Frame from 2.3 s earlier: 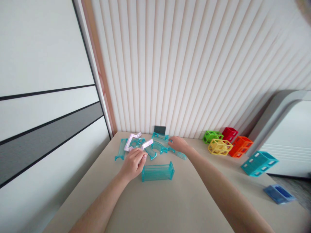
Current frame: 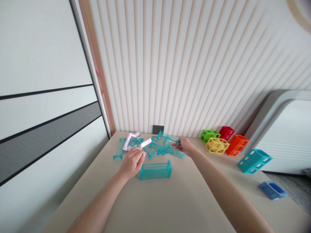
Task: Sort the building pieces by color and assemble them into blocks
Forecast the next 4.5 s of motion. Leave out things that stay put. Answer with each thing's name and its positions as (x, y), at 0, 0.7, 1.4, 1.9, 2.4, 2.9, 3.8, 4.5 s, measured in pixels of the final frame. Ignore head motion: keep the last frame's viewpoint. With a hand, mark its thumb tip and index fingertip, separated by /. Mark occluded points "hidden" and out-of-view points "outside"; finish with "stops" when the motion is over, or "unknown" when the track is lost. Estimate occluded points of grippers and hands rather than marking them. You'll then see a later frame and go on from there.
teal straight track piece: (169, 140) (169, 139) (169, 138) (162, 153) (156, 161) (156, 165) stops
left hand: (144, 155)/(146, 157) (144, 155)/(146, 157) (143, 155)/(146, 156) (144, 163)/(142, 144) (139, 166)/(140, 153) (140, 171)/(143, 156) (140, 171)/(143, 158) (141, 180)/(143, 158)

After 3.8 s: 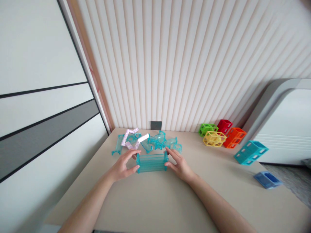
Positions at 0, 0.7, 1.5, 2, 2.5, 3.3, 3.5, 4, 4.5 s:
teal straight track piece: (152, 167) (152, 167) (152, 167) (152, 167) (153, 166) (174, 169) (184, 167) (198, 159) (200, 156)
teal straight track piece: (152, 159) (152, 159) (152, 159) (152, 159) (153, 158) (174, 162) (184, 160) (198, 153) (200, 150)
left hand: (137, 165)/(140, 152) (139, 173)/(140, 152) (139, 172)/(140, 159) (138, 172)/(141, 158) (139, 172)/(141, 159) (161, 176)/(160, 164) (171, 173)/(171, 162) (185, 163)/(183, 156) (187, 161)/(183, 147)
right hand: (166, 164)/(165, 147) (163, 172)/(162, 155) (164, 172)/(163, 160) (165, 173)/(163, 161) (166, 172)/(164, 162) (188, 175)/(183, 163) (197, 174)/(192, 160) (209, 165)/(205, 158) (208, 161)/(212, 152)

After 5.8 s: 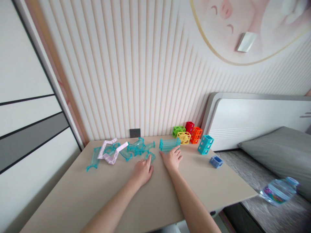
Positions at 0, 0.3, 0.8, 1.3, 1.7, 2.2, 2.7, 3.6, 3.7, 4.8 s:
teal straight track piece: (170, 147) (167, 142) (166, 135) (165, 134) stops
teal straight track piece: (170, 142) (167, 138) (166, 132) (165, 131) stops
small teal track piece: (151, 156) (150, 157) (151, 157) (150, 157) (150, 157) (150, 157) (150, 157) (148, 158) (147, 159) (143, 163)
left hand: (150, 165)/(150, 156) (151, 166)/(150, 156) (150, 166)/(151, 156) (150, 166)/(151, 156) (150, 167)/(151, 156) (150, 166)/(151, 156) (149, 167)/(151, 156) (139, 163)/(143, 158) (139, 163)/(143, 158) (109, 153)/(109, 151)
right hand: (162, 151)/(180, 147) (160, 146)/(176, 142) (159, 140)/(173, 137) (159, 139)/(172, 135) (158, 138)/(172, 134) (158, 138)/(171, 134) (162, 144)/(166, 140) (149, 163)/(145, 155) (148, 163)/(143, 156) (146, 166)/(142, 164)

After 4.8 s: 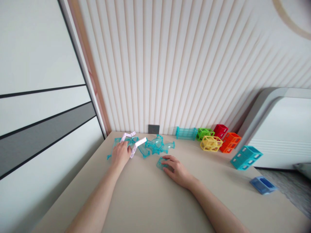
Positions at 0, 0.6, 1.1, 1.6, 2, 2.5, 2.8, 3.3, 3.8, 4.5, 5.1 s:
small teal track piece: (162, 164) (162, 164) (162, 163) (162, 163) (162, 163) (168, 149) (170, 152) (167, 160) (165, 166) stops
small teal track piece: hidden hidden hidden (132, 145) (134, 144) (152, 150) (166, 165) (165, 168) (164, 170) stops
left hand: (128, 146)/(128, 144) (130, 148)/(131, 147) (132, 149)/(133, 151) (133, 148)/(135, 148) (133, 145)/(135, 146) (148, 154)/(150, 148) (164, 168)/(165, 154) (164, 174)/(161, 152) (163, 174)/(164, 153) (162, 176)/(164, 155) (162, 176)/(163, 154)
right hand: (165, 169)/(161, 165) (165, 169)/(160, 165) (165, 168)/(160, 165) (165, 168)/(160, 165) (165, 168)/(162, 167) (173, 156)/(171, 154) (175, 158)/(174, 151) (171, 165)/(167, 155) (168, 174)/(160, 162) (166, 177)/(162, 161) (166, 179)/(161, 162)

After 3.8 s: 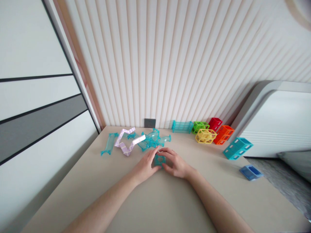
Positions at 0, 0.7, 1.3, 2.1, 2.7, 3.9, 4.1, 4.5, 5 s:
small teal track piece: (161, 159) (160, 159) (161, 160) (161, 160) (162, 160) (164, 157) (173, 145) (179, 137) (183, 138)
small teal track piece: (160, 162) (160, 164) (160, 164) (160, 164) (161, 163) (164, 160) (173, 149) (179, 140) (183, 141)
right hand: (164, 166)/(156, 155) (162, 169)/(158, 154) (161, 171)/(157, 155) (162, 170)/(158, 153) (163, 170)/(158, 151) (166, 165)/(162, 147) (173, 152)/(172, 138) (180, 142)/(179, 131) (183, 144)/(177, 133)

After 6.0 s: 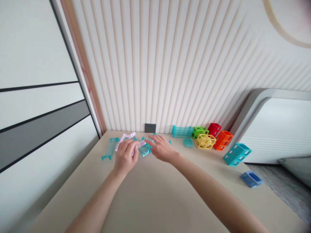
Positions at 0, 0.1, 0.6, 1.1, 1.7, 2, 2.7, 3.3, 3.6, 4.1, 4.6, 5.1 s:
pink zigzag stair pieces: (126, 140) (130, 144) (128, 147) (130, 147) (127, 148) stops
teal curved track piece: (145, 151) (145, 151) (145, 151) (145, 151) (144, 148) (149, 151) (152, 153) (151, 164) (154, 166) (156, 165) (148, 156) (149, 157)
teal curved track piece: (151, 147) (151, 147) (151, 147) (151, 147) (151, 147) (155, 148) (155, 147) (158, 151) (158, 151) (155, 152) (158, 155) (157, 156)
teal curved track piece: (165, 144) (165, 144) (165, 144) (164, 145) (165, 151) (173, 147) (176, 148) stops
left hand: (136, 147)/(140, 143) (126, 142)/(129, 138) (121, 144)/(120, 142) (127, 142)/(127, 138) (152, 162)/(157, 155) (144, 158)/(151, 155) (150, 159)/(154, 157) (150, 169)/(152, 167) (151, 172)/(155, 168) (154, 166)/(159, 156) (147, 158)/(149, 149) (149, 160)/(149, 150)
right hand: (151, 149)/(145, 142) (141, 152)/(134, 146) (144, 153)/(137, 144) (158, 150)/(157, 144) (163, 152)/(162, 148) (165, 151)/(163, 145) (159, 157)/(155, 147) (151, 169)/(146, 165) (166, 150)/(162, 147) (161, 155)/(158, 148) (159, 158)/(157, 152) (161, 155)/(158, 153)

